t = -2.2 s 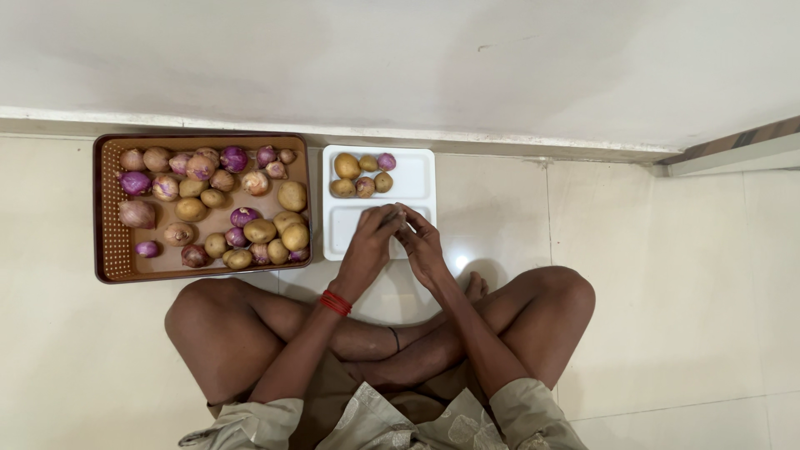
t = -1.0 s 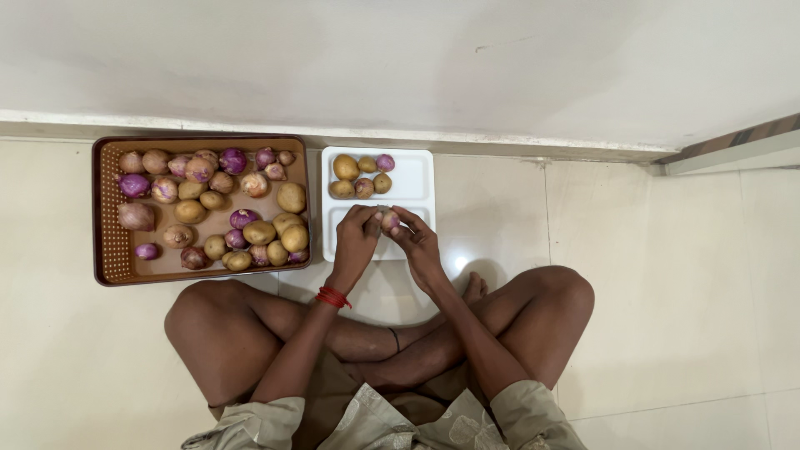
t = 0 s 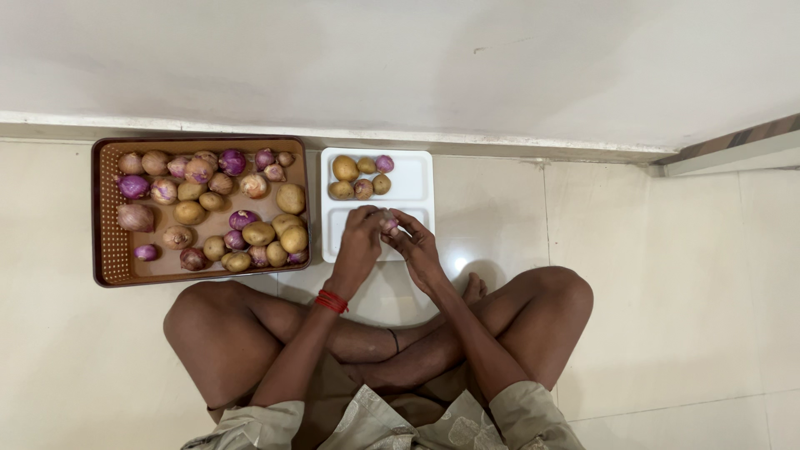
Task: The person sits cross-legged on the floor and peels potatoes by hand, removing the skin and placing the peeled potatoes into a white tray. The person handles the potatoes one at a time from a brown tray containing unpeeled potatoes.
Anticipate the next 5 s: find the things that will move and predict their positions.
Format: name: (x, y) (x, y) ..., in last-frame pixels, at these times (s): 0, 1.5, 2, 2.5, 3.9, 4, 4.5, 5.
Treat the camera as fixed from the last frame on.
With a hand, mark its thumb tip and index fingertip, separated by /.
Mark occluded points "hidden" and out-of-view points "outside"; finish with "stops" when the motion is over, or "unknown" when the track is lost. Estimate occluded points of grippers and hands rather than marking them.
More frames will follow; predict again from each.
left hand: (378, 229)/(389, 214) (379, 225)/(386, 215) (379, 235)/(391, 222) (379, 222)/(381, 217) (377, 240)/(391, 228) (380, 249)/(396, 228) (385, 237)/(394, 217) (379, 231)/(391, 219)

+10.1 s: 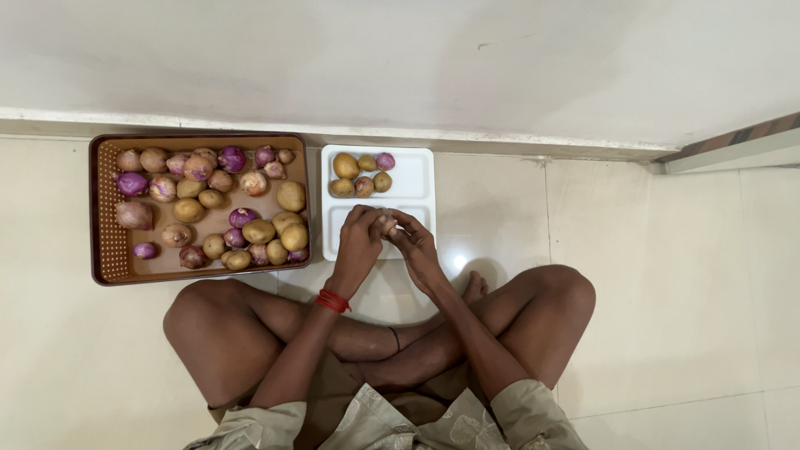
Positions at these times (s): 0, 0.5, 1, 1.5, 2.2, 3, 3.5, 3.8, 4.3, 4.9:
left hand: (378, 222)/(386, 213) (376, 229)/(389, 213) (379, 223)/(383, 212) (381, 231)/(393, 213) (383, 236)/(398, 221) (378, 233)/(390, 216) (379, 239)/(395, 225) (380, 224)/(385, 215) (382, 225)/(387, 214) (384, 236)/(397, 222)

